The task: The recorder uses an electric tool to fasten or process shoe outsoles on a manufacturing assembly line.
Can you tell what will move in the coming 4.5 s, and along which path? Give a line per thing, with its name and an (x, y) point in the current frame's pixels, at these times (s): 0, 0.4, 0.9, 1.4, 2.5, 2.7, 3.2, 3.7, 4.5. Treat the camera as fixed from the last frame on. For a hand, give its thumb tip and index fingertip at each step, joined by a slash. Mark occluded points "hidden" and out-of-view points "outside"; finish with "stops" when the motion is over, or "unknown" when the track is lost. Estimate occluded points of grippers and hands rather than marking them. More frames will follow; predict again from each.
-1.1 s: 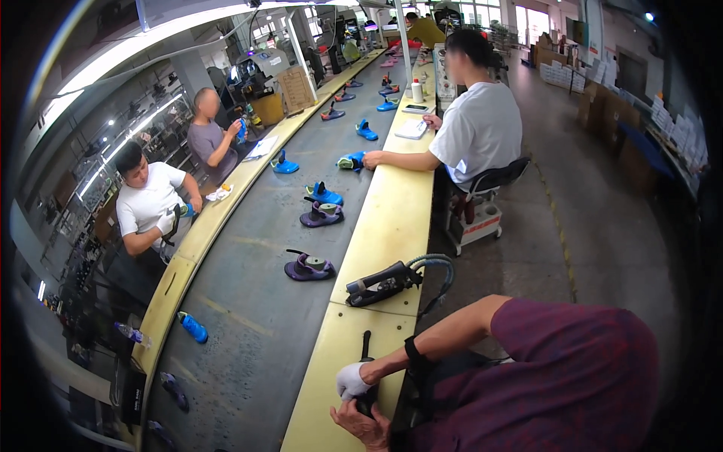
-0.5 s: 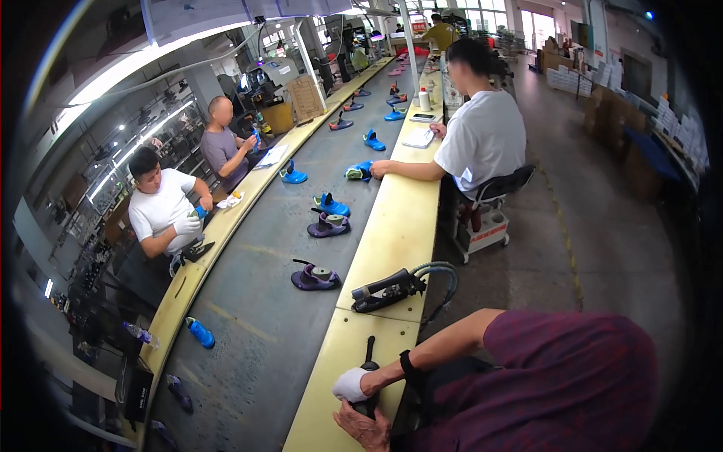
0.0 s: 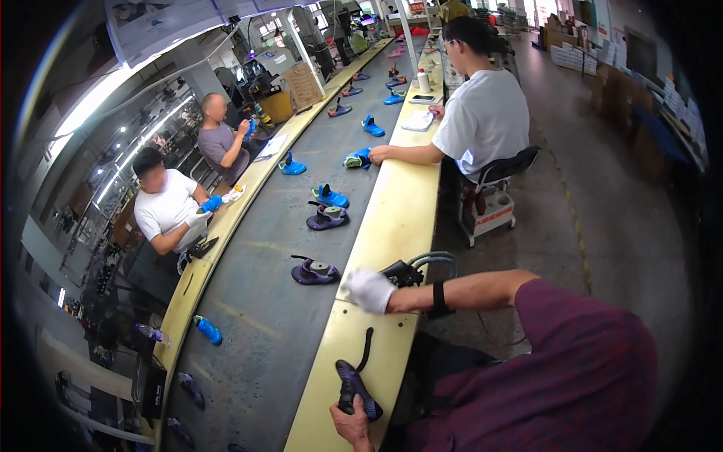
purple and black shoe: (358, 390) (362, 394) (363, 390) (364, 385) (368, 374) (370, 374) (382, 359) (376, 363) (346, 398)
black power tool with hose: (398, 276) (377, 288) (359, 361) (365, 377) (390, 288) (389, 282) (382, 282) (385, 331) (379, 278)
left hand: (361, 398)/(342, 403) (365, 406)/(353, 401) (367, 401)/(353, 396) (368, 402)/(351, 392) (383, 400)/(358, 387) (370, 398)/(347, 371) (384, 379)/(363, 362) (387, 375)/(361, 363) (336, 406)/(322, 390)
right hand: (349, 303)/(347, 296) (363, 298)/(367, 285) (355, 380)/(359, 367) (368, 392)/(367, 379) (360, 313)/(363, 300) (361, 297)/(364, 282) (376, 290)/(380, 278) (392, 339)/(395, 330) (370, 286)/(371, 279)

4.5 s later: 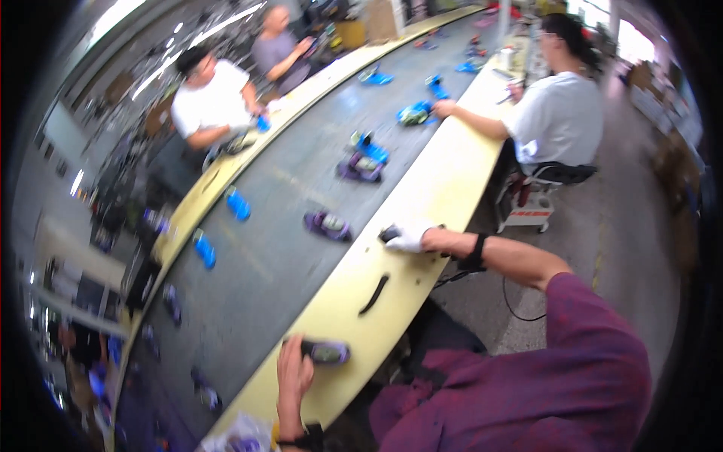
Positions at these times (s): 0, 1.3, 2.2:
black power tool with hose: (399, 237) (426, 225) (432, 225)
purple and black shoe: (328, 226) (328, 226) (339, 283)
left hand: (311, 356)/(303, 336) (310, 266)/(293, 269) (334, 303)/(332, 291)
right hand: (387, 244)/(391, 237) (386, 224)/(395, 221) (383, 225)/(389, 214)

